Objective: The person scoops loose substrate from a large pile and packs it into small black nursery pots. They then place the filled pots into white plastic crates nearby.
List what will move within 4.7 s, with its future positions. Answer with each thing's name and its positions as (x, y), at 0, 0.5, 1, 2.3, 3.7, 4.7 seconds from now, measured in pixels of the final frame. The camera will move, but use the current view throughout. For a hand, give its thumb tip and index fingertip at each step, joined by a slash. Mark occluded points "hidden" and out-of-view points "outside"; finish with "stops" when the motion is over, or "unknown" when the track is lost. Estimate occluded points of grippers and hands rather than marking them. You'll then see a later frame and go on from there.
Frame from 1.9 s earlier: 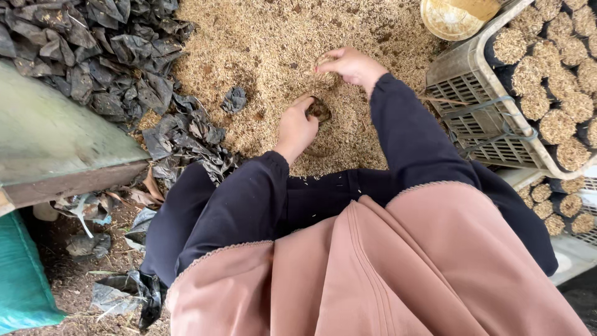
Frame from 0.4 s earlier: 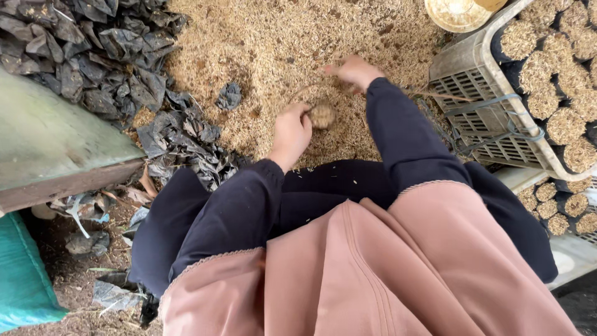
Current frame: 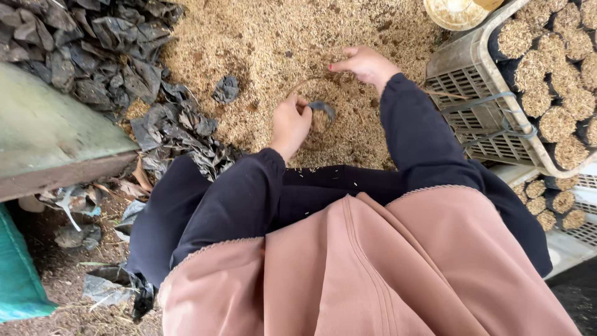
small black nursery pot: (320, 115) (325, 86) (331, 82) (329, 93) (325, 98) (329, 81)
left hand: (308, 108)/(306, 106) (316, 85)/(315, 80) (324, 84)/(316, 82) (325, 85)/(327, 74) (305, 84)/(307, 81) (323, 72)/(316, 67)
right hand: (329, 70)/(342, 52) (330, 89)/(325, 72) (333, 87)/(335, 75) (335, 87)/(331, 89) (337, 68)/(340, 53) (333, 77)/(334, 64)

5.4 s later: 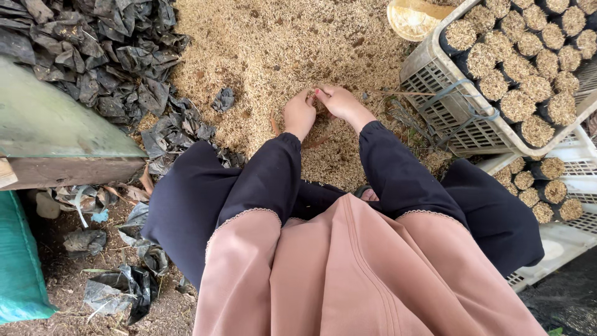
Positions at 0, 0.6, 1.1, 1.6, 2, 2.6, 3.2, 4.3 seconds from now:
left hand: (309, 98)/(308, 90) (307, 96)/(301, 89) (310, 93)/(311, 86) (306, 93)/(304, 89) (300, 90)/(301, 96) (301, 89)/(291, 92) (314, 96)/(312, 89) (306, 92)/(299, 87)
right hand: (317, 93)/(319, 92) (317, 91)/(317, 88) (318, 93)/(316, 88) (312, 98)/(316, 89) (329, 128)/(334, 109) (319, 91)/(316, 77) (319, 91)/(318, 87) (318, 91)/(322, 87)

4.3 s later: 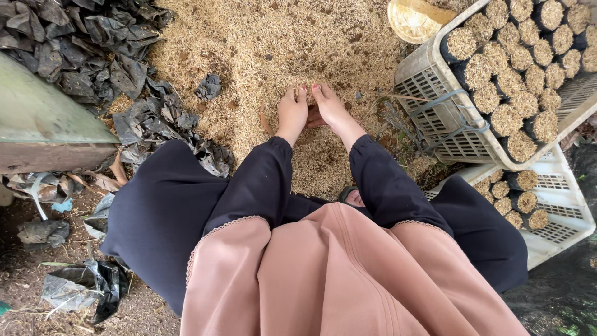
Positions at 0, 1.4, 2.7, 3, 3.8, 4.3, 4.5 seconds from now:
left hand: (303, 88)/(295, 83) (309, 90)/(305, 83) (305, 95)/(299, 88) (305, 88)/(303, 83) (286, 82)/(286, 90) (299, 84)/(298, 85) (297, 79)/(297, 81)
right hand: (316, 89)/(319, 85) (314, 89)/(310, 90) (312, 86)/(313, 85) (320, 85)/(320, 92) (339, 89)/(335, 87) (336, 113)/(336, 112) (332, 78)/(332, 75)

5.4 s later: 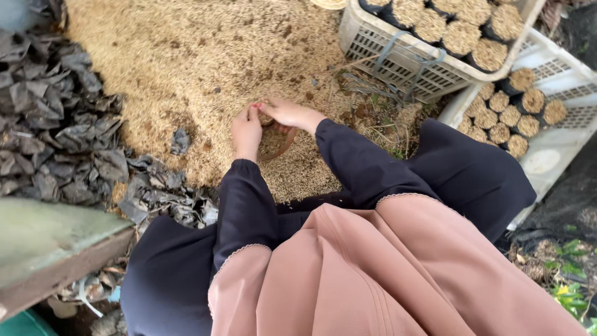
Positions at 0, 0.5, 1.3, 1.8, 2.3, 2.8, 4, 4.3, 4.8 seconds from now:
small black nursery pot: (265, 117) (262, 107) (263, 107) (300, 61) (382, 112) (448, 153) hidden hidden hidden
small black nursery pot: hidden hidden hidden hidden hidden hidden hidden (167, 176) (208, 111)
left hand: (255, 105)/(255, 101) (255, 100)/(256, 104) (259, 104)/(256, 99) (298, 42)/(303, 49) (355, 69)/(354, 82) (295, 112)/(299, 114) (263, 103)/(254, 105) (198, 164)/(176, 163) (203, 116)/(206, 115)
right hand: (258, 107)/(265, 98) (259, 96)/(262, 93) (269, 102)/(270, 101) (303, 46)/(305, 58) unknown

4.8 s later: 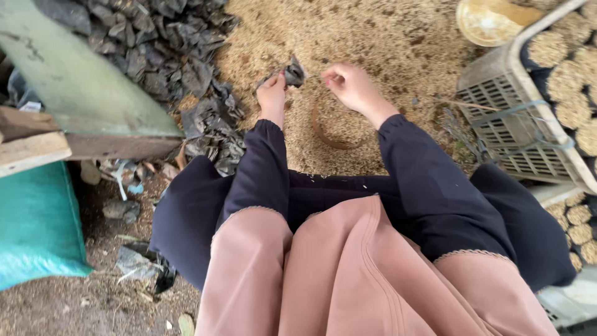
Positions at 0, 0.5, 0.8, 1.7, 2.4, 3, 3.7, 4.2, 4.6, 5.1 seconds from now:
small black nursery pot: (287, 75) (332, 74) (339, 80) (350, 82) (331, 94) (338, 102) (337, 103) (336, 113) (335, 105) (340, 99)
left hand: (281, 77)/(283, 77) (310, 77)/(313, 77) (318, 76)/(324, 78) (338, 91)/(336, 80) (315, 99)/(321, 89) (328, 111)/(333, 102) (332, 112)/(337, 96) (332, 117)/(337, 109) (333, 112)/(331, 107) (331, 102)/(332, 93)
right hand: (328, 82)/(326, 79) (347, 79)/(349, 76) (350, 91)/(349, 81) (368, 73)/(372, 68) (349, 78)/(352, 77) (308, 55)/(317, 40) (434, 164)/(442, 165) (293, 78)/(290, 53) (338, 58)/(344, 40) (335, 62)/(336, 57)

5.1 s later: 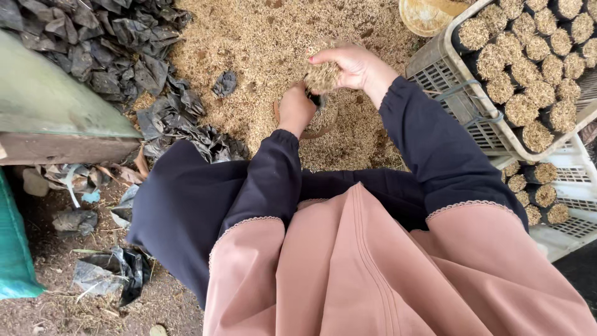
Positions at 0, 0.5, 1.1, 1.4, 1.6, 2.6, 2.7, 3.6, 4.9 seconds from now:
left hand: (307, 102)/(307, 92) (308, 98)/(302, 93) (299, 103)/(306, 89) (307, 103)/(317, 88) (305, 102)/(315, 84) (302, 98)/(304, 77) (300, 98)/(304, 76) (315, 99)/(306, 79) (311, 96)/(298, 92)
right hand: (311, 61)/(310, 56) (316, 92)/(308, 83) (334, 61)/(339, 66) (313, 84)/(325, 71) (326, 71)/(338, 59) (331, 91)/(312, 93) (334, 87)/(317, 93) (342, 91)/(341, 77) (344, 127)/(358, 111)

